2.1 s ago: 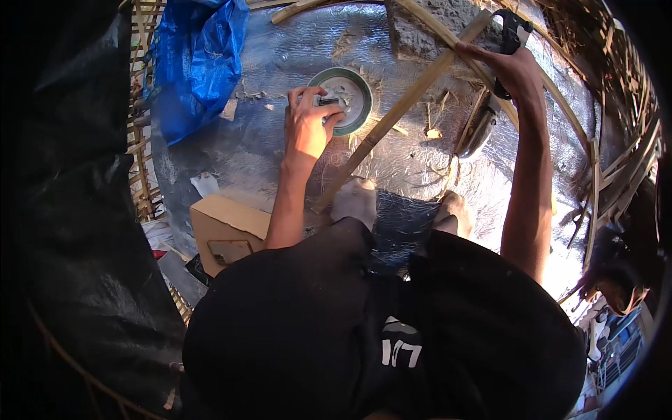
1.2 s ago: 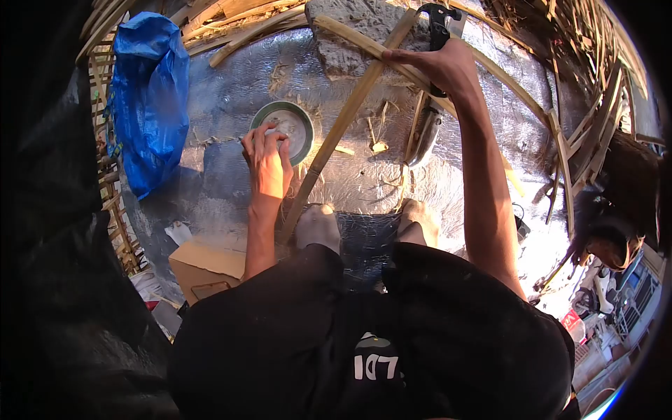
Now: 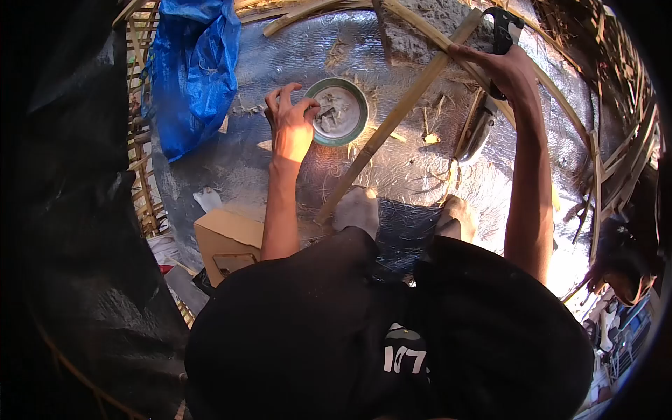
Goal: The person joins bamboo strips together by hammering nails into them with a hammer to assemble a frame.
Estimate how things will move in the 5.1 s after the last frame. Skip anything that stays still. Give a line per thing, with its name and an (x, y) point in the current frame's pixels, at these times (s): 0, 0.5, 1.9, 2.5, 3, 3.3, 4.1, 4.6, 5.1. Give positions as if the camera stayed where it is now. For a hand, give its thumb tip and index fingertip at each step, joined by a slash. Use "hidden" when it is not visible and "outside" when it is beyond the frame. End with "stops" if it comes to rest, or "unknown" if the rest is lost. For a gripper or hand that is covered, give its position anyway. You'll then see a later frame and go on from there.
black claw hammer: (501, 44) (503, 42) (502, 42) (501, 42) (501, 41) (502, 40) (502, 43) (503, 47) (518, 97)
flat bamboo strip: (498, 102) (499, 102) (495, 98) (492, 93) (488, 90) (489, 91) (487, 92) (500, 103) (497, 100)
small metal nail: hidden hidden hidden hidden hidden (444, 61) (453, 45) (457, 46) (413, 38)
left hand: (315, 110)/(314, 103) (410, 54)/(409, 47) (314, 119)/(308, 107) (316, 127)/(311, 119) (333, 104)/(332, 105) (434, 59)/(422, 58) (453, 41)/(448, 33) (454, 43)/(453, 33) (412, 43)/(407, 37)
right hand: (455, 56)/(485, 71) (454, 55)/(489, 73) (456, 53)/(490, 69) (456, 56)/(487, 69) (457, 54)/(483, 61) (458, 52)/(482, 53) (457, 55)/(478, 59) (464, 57)/(485, 64) (490, 106)/(501, 113)

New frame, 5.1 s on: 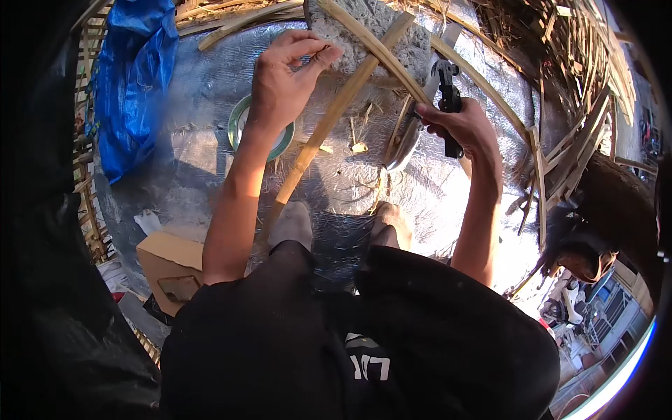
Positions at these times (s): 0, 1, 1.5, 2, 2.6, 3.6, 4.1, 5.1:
black claw hammer: (449, 100) (449, 107) (446, 109) (449, 113) (449, 114) (450, 111) (451, 110) (397, 61)
flat bamboo strip: (328, 122) (328, 114) (335, 109) (332, 110) (322, 121) stops
flat bamboo strip: (426, 105) (423, 110) (421, 111) (425, 117) (424, 117) (425, 114) (425, 113) (393, 80)
small metal nail: (336, 48) (336, 129) (335, 124) (331, 120) (374, 45) (377, 52) stops
left hand: (335, 54)/(331, 48) (337, 130)/(332, 131) (332, 122)/(330, 125) (330, 122)/(327, 123) (371, 49)/(371, 42) (371, 52)/(376, 47) (375, 54)/(376, 48) (371, 57)/(371, 52)
right hand: (418, 112)/(431, 117) (415, 117)/(427, 122) (414, 115)/(425, 124) (416, 122)/(430, 129) (417, 122)/(429, 130) (417, 121)/(431, 129) (421, 110)/(434, 129) (389, 72)/(387, 103)

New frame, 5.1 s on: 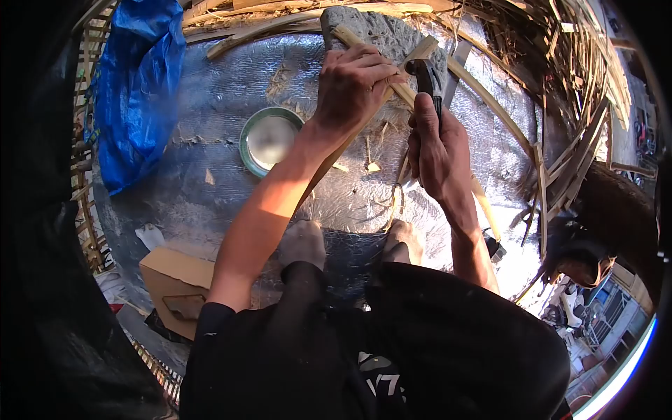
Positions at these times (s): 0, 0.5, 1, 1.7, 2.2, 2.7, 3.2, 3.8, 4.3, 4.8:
black claw hammer: (424, 86) (415, 93) (421, 91) (429, 88) (431, 89) (413, 91) (443, 89) (424, 89) (432, 93) (438, 97)
right hand: (418, 97)/(411, 126) (407, 101)/(411, 133) (414, 99)/(409, 129) (417, 99)/(408, 130) (428, 100)/(409, 131) (413, 99)/(410, 130) (440, 97)/(418, 128) (426, 96)/(412, 131) (441, 96)/(422, 137) (417, 100)/(417, 115)

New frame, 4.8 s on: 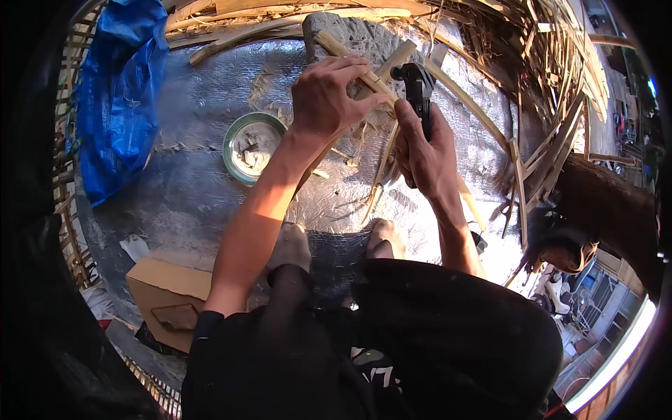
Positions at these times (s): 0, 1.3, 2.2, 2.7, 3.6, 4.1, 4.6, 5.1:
black claw hammer: (418, 99) (419, 101) (403, 106) (401, 105) (403, 105) (413, 98) (413, 96) (460, 128)
flat bamboo strip: (326, 149) (324, 151) (323, 151) (322, 149) (322, 146) (322, 143) (320, 149) (340, 131)
flat bamboo strip: (393, 103) (402, 113) (390, 103) (388, 102) (389, 106) (398, 110) (394, 105) (424, 134)
left hand: (376, 90)/(367, 70) (381, 115)/(366, 78) (379, 115)/(366, 79) (380, 114)/(366, 76) (381, 116)/(363, 74) (379, 108)/(363, 64) (379, 122)/(364, 75) (357, 135)/(335, 143)
right hand: (398, 102)/(397, 117) (407, 121)/(416, 113) (402, 118)/(407, 123) (393, 125)/(404, 124) (394, 122)/(403, 121) (401, 114)/(407, 116) (397, 113)/(406, 118) (451, 133)/(453, 151)

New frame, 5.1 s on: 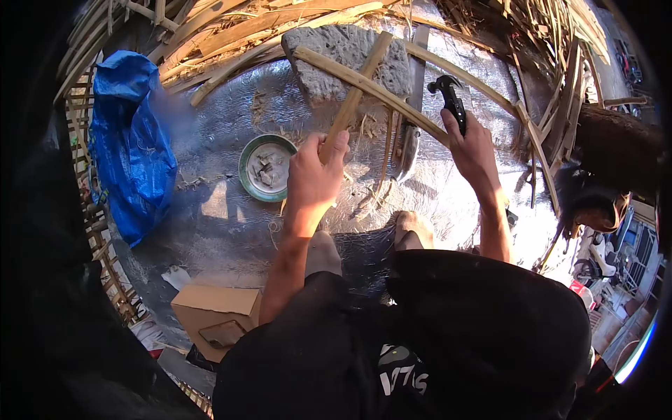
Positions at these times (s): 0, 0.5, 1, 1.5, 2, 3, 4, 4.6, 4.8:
black claw hammer: (454, 105) (450, 114) (495, 113) (463, 112) (531, 110) (492, 103) (399, 91) (376, 81) (372, 86)
flat bamboo strip: (334, 136) (331, 130) (314, 92) (319, 140) (144, 73) (317, 132) (330, 144) (329, 149) (329, 151)
flat bamboo strip: (420, 120) (422, 118) (428, 96) (410, 103) (295, 3) (237, 56) (267, 78) (258, 78) (256, 78)
small metal nail: (360, 81) (356, 79) (344, 34) (346, 64) hidden hidden hidden hidden hidden
left hand: (351, 136)/(336, 148) (340, 129)/(327, 149) (318, 101)/(303, 136) (340, 133)/(331, 141) (120, 118)/(158, 99) (331, 150)/(322, 133) (344, 89)/(338, 63) (344, 88)/(338, 67) (339, 82)/(331, 64)
right hand: (445, 112)/(454, 129) (439, 125)/(452, 132) (470, 126)/(478, 128) (447, 123)/(453, 129) (512, 108)/(505, 94) (486, 104)/(467, 112) (391, 99)/(407, 109) (369, 93)/(385, 98) (367, 97)/(383, 101)

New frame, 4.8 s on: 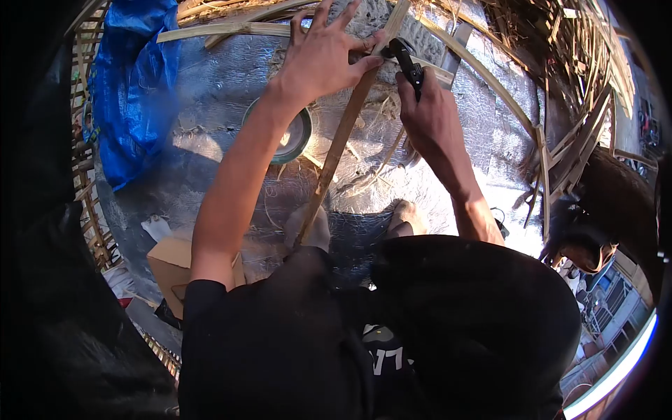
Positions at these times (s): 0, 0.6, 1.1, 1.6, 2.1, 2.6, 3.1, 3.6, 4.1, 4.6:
black claw hammer: (410, 69) (423, 67) (416, 64) (413, 56) (409, 40) (418, 39) (420, 59) (431, 55) (434, 63) (412, 64)
left hand: (375, 56)/(371, 36) (375, 60)/(365, 45) (373, 64)/(362, 49) (374, 65)/(372, 45) (370, 66)/(364, 48) (369, 67)/(363, 52) (373, 62)/(369, 46) (371, 63)/(359, 52) (376, 67)/(360, 59) (379, 62)/(378, 39)
right hand: (402, 79)/(416, 88) (402, 79)/(422, 85) (405, 79)/(421, 72) (404, 71)/(421, 72) (400, 40)/(429, 55) (408, 48)/(437, 67) (412, 73)/(432, 82) (416, 66)/(430, 80) (417, 72)/(428, 86) (402, 74)/(421, 89)

